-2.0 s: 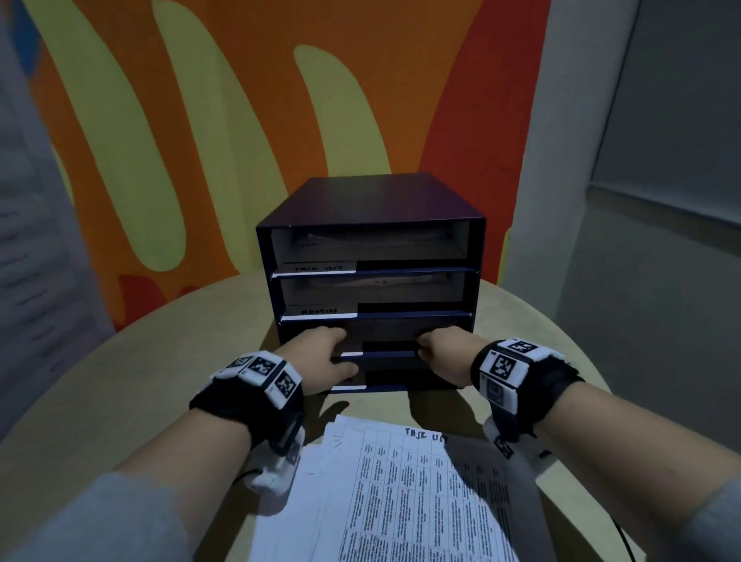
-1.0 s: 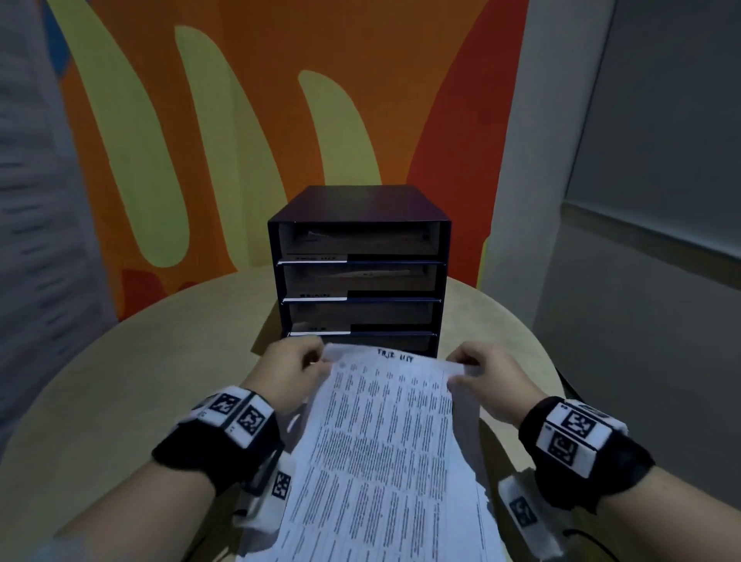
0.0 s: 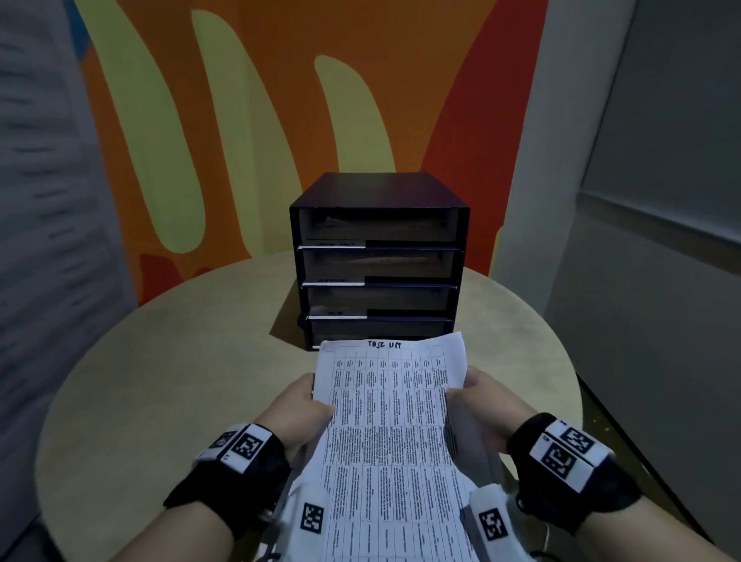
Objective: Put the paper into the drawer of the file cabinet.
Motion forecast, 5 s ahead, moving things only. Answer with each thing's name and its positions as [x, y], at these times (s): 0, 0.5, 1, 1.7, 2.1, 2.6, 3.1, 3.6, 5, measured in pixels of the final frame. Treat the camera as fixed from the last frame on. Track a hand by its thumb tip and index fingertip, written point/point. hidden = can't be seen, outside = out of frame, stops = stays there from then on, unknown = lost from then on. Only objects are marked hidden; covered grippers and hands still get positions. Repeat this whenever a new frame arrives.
printed paper headed "TASK LIST": [388, 446] [386, 442] [391, 333] [377, 251] [392, 246] hidden hidden hidden hidden
left hand: [330, 417]/[347, 386] [332, 396]/[337, 381] [322, 327]/[301, 279] [363, 289]/[379, 238] [386, 237]/[390, 228] [366, 238]/[370, 239] [370, 238]/[358, 256] [371, 238]/[356, 259] [364, 424]/[360, 388]
right hand: [438, 391]/[428, 386] [444, 406]/[431, 398] [465, 323]/[472, 325] [425, 250]/[438, 237] [410, 249]/[405, 247] [416, 236]/[405, 236] [408, 244]/[409, 251] [407, 245]/[412, 255] [443, 428]/[453, 393]

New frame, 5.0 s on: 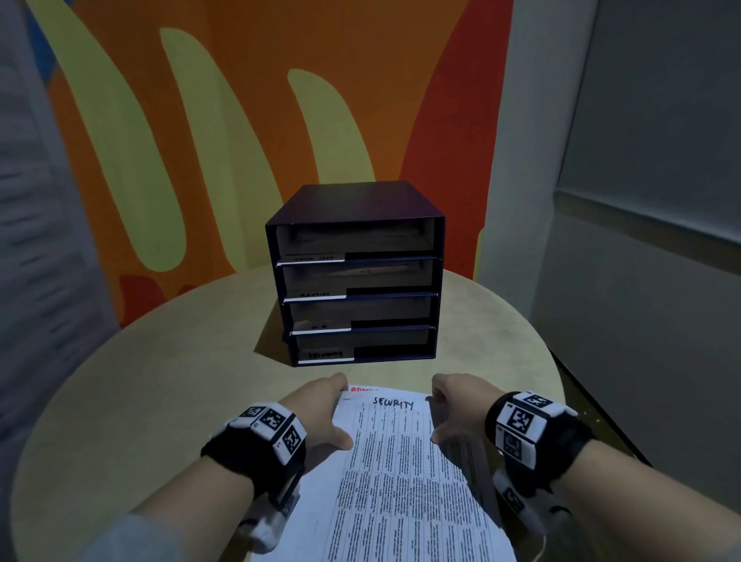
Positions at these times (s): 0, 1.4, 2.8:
printed paper headed "SECURITY": [396, 489] [388, 480] [373, 394]
left hand: [352, 439]/[347, 402] [309, 423]/[308, 437] [304, 383]/[308, 360]
right hand: [430, 438]/[439, 401] [436, 406]/[432, 406] [420, 363]/[426, 367]

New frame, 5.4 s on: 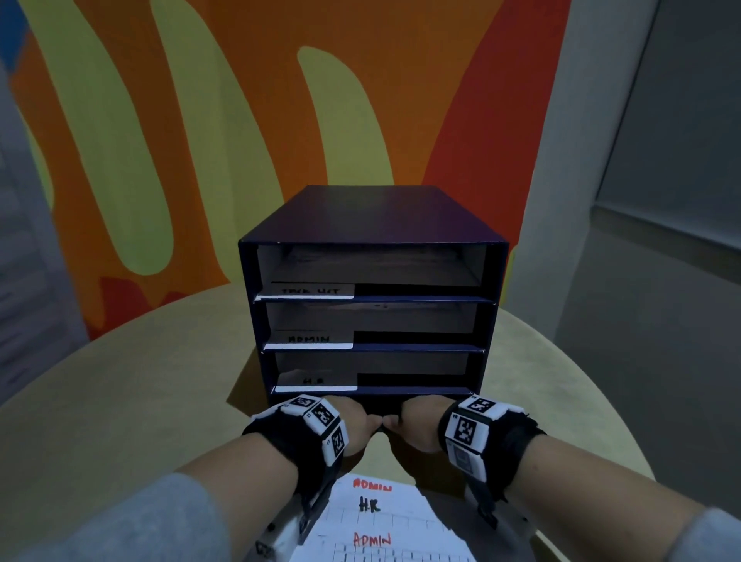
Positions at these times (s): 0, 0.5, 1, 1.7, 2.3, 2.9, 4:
printed paper headed "ADMIN" in red: [388, 553] [388, 553] [388, 553] [388, 553] [388, 553] [380, 528] [380, 370]

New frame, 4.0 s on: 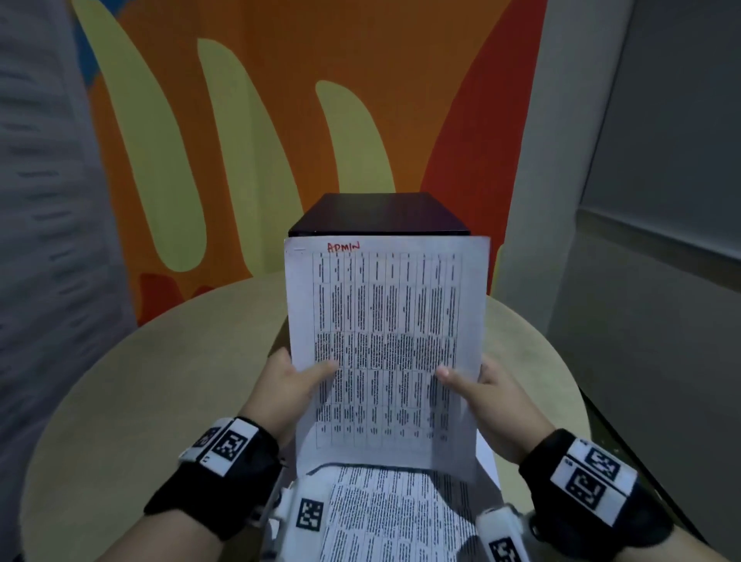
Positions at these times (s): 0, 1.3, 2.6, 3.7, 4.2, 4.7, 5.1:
printed paper headed "ADMIN" in red: [384, 351] [389, 433] [379, 317] [392, 300] hidden hidden hidden
left hand: [334, 361]/[336, 342] [325, 450]/[341, 436] [322, 339]/[312, 306] [383, 300]/[381, 300] [388, 290]/[374, 311] [379, 299]/[364, 314] [381, 299]/[367, 313]
right hand: [439, 368]/[429, 352] [434, 456]/[442, 449] [426, 319]/[424, 323] [409, 322]/[392, 306] [403, 300]/[400, 304] stops

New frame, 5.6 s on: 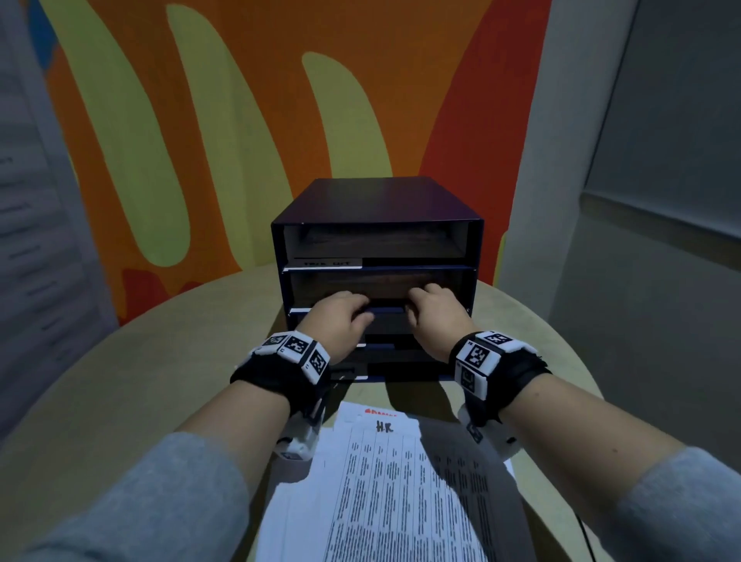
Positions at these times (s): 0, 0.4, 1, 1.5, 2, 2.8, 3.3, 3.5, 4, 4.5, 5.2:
printed paper headed "HR": [399, 512] [399, 512] [399, 512] [402, 506] [398, 480] [398, 454] [395, 507] [395, 506] [381, 475] [382, 407] [382, 386]
left hand: [371, 312]/[367, 302] [359, 448]/[351, 406] [361, 485]/[354, 413] [358, 426]/[349, 434] [331, 388]/[329, 384] [325, 385]/[341, 375] [322, 462]/[333, 433] [322, 457]/[332, 434] [308, 418]/[323, 420] [302, 408]/[317, 394] [322, 424]/[315, 391]
right hand: [408, 310]/[409, 302] [448, 410]/[452, 402] [458, 474]/[463, 430] [464, 460]/[474, 434] [474, 384]/[455, 374] [465, 359]/[451, 350] [461, 438]/[440, 432] [454, 439]/[444, 428] [459, 431]/[465, 440] [449, 388]/[456, 387] [452, 409]/[448, 400]

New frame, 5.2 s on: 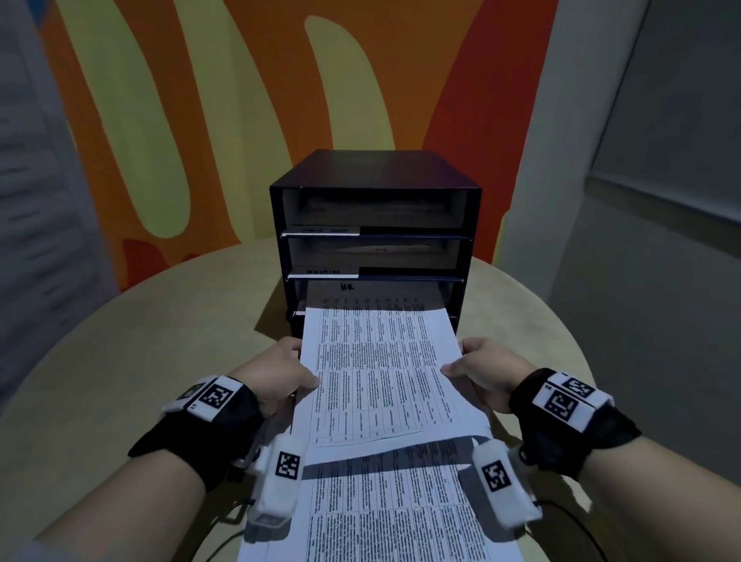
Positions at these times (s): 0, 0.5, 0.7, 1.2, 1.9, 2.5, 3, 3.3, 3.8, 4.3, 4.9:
printed paper headed "HR": [377, 359] [389, 349] [396, 348] [392, 336] [379, 307] [378, 302] hidden hidden hidden hidden hidden
left hand: [317, 384]/[311, 355] [346, 366]/[332, 314] [351, 368]/[345, 313] [337, 367]/[328, 313] [363, 353]/[344, 325] [329, 323]/[345, 323] [355, 309]/[370, 292] [360, 317]/[352, 316] [377, 328]/[349, 326] [362, 330]/[357, 317] [328, 458]/[321, 403]
right hand: [442, 374]/[439, 367] [454, 368]/[448, 359] [448, 360]/[447, 353] [462, 353]/[461, 350] [438, 336]/[435, 328] [412, 337]/[406, 339] [404, 313]/[396, 303] [395, 311]/[394, 316] [395, 302]/[403, 317] [404, 306]/[403, 310] [430, 392]/[442, 385]

